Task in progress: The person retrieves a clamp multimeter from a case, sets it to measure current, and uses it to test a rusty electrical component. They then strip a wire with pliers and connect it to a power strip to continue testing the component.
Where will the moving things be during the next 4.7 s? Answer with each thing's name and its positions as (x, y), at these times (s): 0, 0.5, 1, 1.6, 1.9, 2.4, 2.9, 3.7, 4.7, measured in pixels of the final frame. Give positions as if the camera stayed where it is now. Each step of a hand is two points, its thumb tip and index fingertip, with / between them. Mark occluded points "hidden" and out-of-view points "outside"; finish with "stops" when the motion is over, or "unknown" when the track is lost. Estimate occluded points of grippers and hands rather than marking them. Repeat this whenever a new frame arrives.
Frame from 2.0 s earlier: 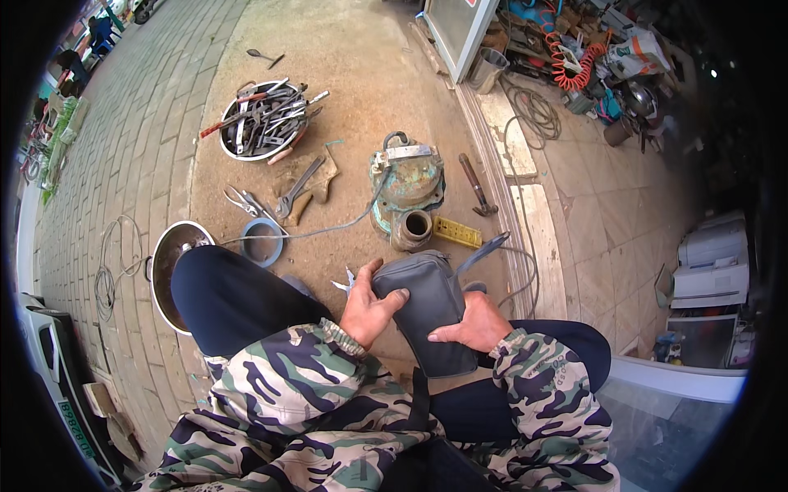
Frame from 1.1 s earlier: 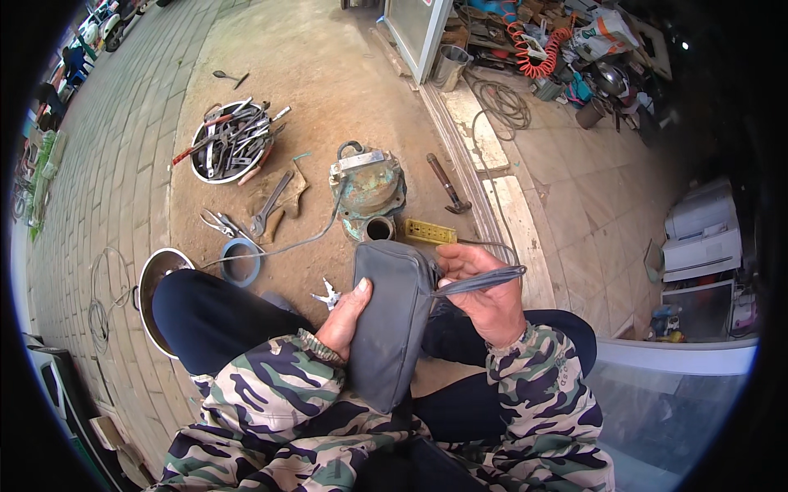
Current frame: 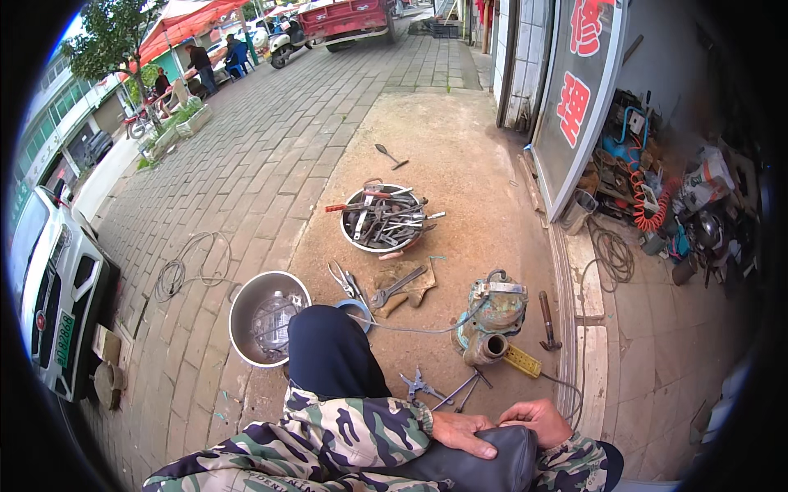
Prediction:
dark gray zippered case: (483, 460) (497, 429) (492, 430) (500, 387) (504, 392) (489, 375) (456, 395) (474, 381) (469, 367)
left hand: (492, 454)/(489, 456) (494, 426)/(481, 403) (493, 386)/(496, 395) (437, 323)/(447, 336) (441, 330)/(459, 347) (408, 319)/(469, 324) (440, 347)/(467, 356) (412, 332)/(467, 341) (400, 322)/(454, 324)
right hand: (502, 425)/(497, 423) (503, 432)/(504, 407) (492, 423)/(503, 408) (534, 413)/(549, 393) (533, 424)/(554, 401) (501, 430)/(523, 409) (459, 427)/(490, 390) (494, 412)/(502, 408) (460, 433)/(464, 422)

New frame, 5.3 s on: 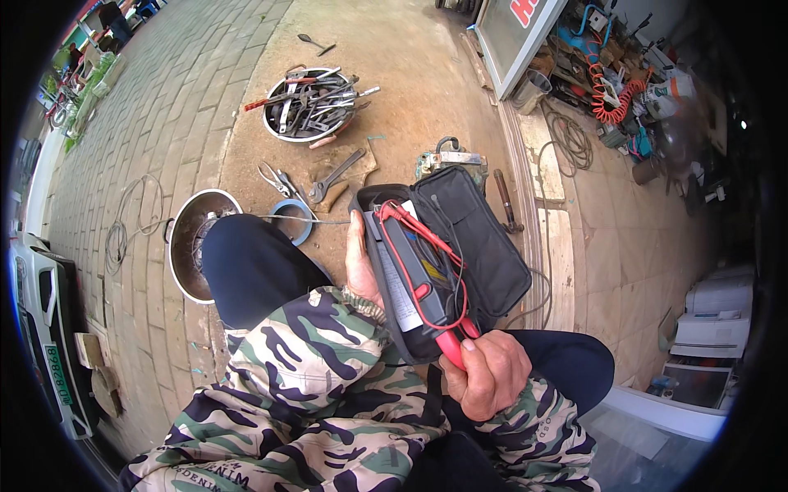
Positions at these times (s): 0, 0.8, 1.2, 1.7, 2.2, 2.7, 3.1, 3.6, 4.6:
dark gray zippered case: (441, 261) (431, 245) (425, 251) (313, 136) (380, 164) stops
clamp multimeter with red jaws: (424, 278) (410, 252) (523, 219) (625, 195) (608, 239) (541, 241) (537, 196) (474, 171) (496, 185)
left hand: (343, 212)/(409, 208) (324, 207)/(379, 192) (338, 210)/(380, 192) (243, 142)/(267, 125) (341, 143)/(359, 139) (373, 94)/(362, 81) (488, 235)/(525, 148) (431, 139)/(498, 157) (456, 153)/(498, 172)
right hand: (439, 351)/(466, 338) (486, 311)/(486, 273) (584, 299)/(574, 260) (652, 278)/(650, 247) (651, 280)/(638, 271) (606, 254)/(595, 232) (638, 168)/(600, 155) (543, 212)/(545, 203) (482, 230)/(510, 201)

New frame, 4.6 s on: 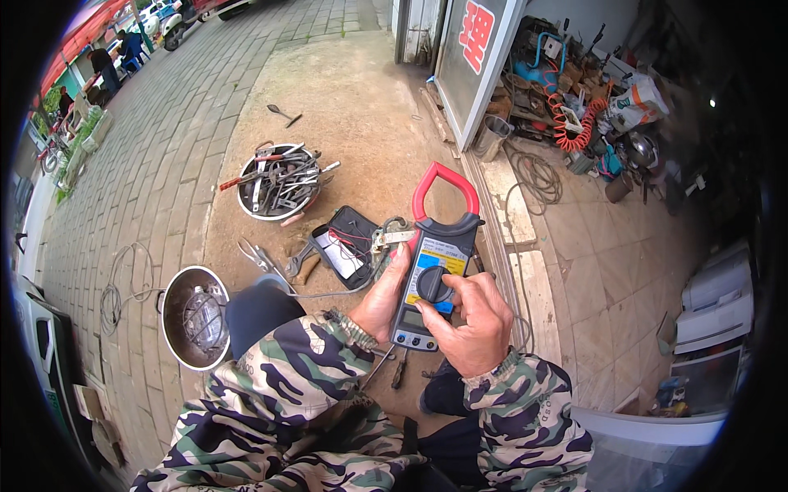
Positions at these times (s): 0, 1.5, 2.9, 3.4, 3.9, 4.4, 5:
left hand: (396, 240)/(443, 246) (405, 245)/(446, 250) (386, 233)/(440, 241) (386, 234)/(439, 243) (385, 234)/(440, 246) (385, 233)/(443, 241) (430, 268)/(444, 246)
right hand: (424, 306)/(447, 279) (436, 303)/(439, 280) (462, 292)/(462, 275) (462, 293)/(463, 276) (460, 293)/(462, 276) (464, 280)/(426, 285) (485, 277)/(446, 269)

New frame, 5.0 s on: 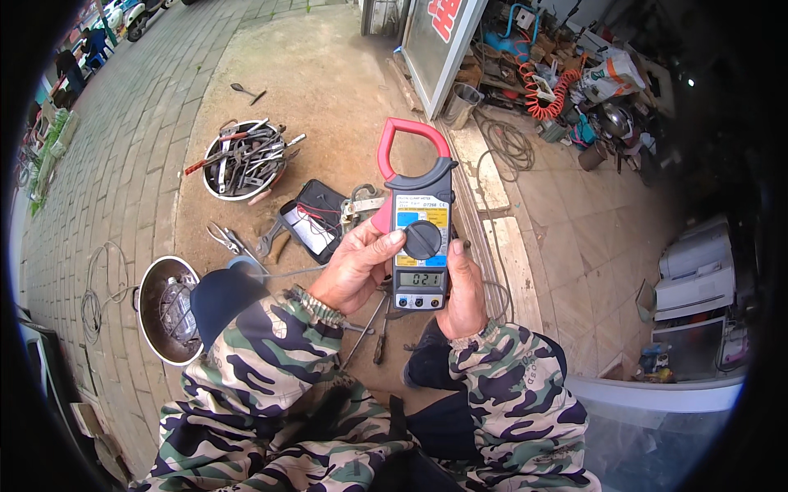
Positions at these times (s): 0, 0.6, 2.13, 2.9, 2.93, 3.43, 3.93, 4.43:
clamp multimeter with red jaws: (420, 223) (438, 244) (472, 259) (465, 260) (464, 261) (464, 262) (453, 262) (447, 262)
left hand: (402, 233)/(415, 211) (419, 259)/(425, 223) (394, 234)/(404, 231) (397, 243)/(409, 239) (397, 243)/(409, 239) (402, 249)/(410, 241) (438, 304)/(441, 264) (444, 298)/(420, 274)
right hand: (461, 240)/(419, 235) (477, 240)/(428, 229) (490, 263)/(442, 237) (497, 255)/(434, 235) (496, 255)/(434, 235) (505, 247)/(435, 237) (496, 250)/(439, 235) (485, 250)/(430, 237)

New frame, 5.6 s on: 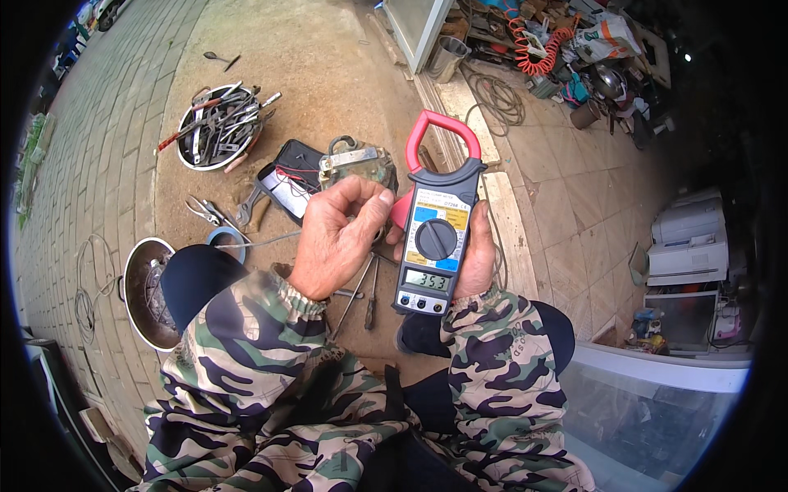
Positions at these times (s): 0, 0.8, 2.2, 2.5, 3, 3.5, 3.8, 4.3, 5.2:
clamp multimeter with red jaws: (437, 221) (434, 222) (425, 233) (422, 236) (430, 233) (435, 223) (435, 220) (439, 225) (440, 227)
left hand: (389, 193)/(392, 207) (422, 269)/(429, 228) (402, 262)/(432, 248) (395, 271)/(425, 259) (364, 205)/(377, 183) (422, 254)/(397, 228) (428, 261)/(405, 239) (366, 189)/(367, 188) (373, 200)/(373, 197)
right hand: (492, 197)/(411, 196) (484, 201)/(417, 192) (468, 203)/(409, 200) (462, 204)/(403, 202) (488, 205)/(404, 207) (488, 202)/(409, 196) (479, 204)/(406, 196) (496, 198)/(414, 191) (496, 201)/(414, 190)

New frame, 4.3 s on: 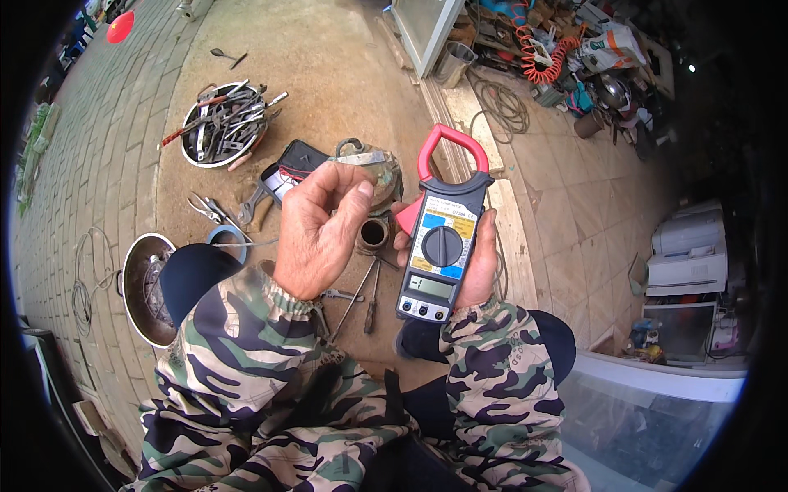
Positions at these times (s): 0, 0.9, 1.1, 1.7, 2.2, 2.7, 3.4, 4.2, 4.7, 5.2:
left hand: (373, 192)/(374, 191) (379, 203)/(379, 200) (381, 207)/(380, 202) (386, 212)/(386, 209) (392, 223)/(393, 216) (400, 229)/(398, 221) (396, 228)/(394, 218) (392, 231)/(395, 223) (402, 243)/(400, 222) (417, 283)/(433, 244)
right hand: (501, 205)/(419, 196) (501, 208)/(420, 194) (499, 209)/(420, 195) (497, 217)/(416, 202) (492, 217)/(418, 206) (474, 223)/(418, 209) (473, 228)/(418, 214) (480, 221)/(421, 206) stops

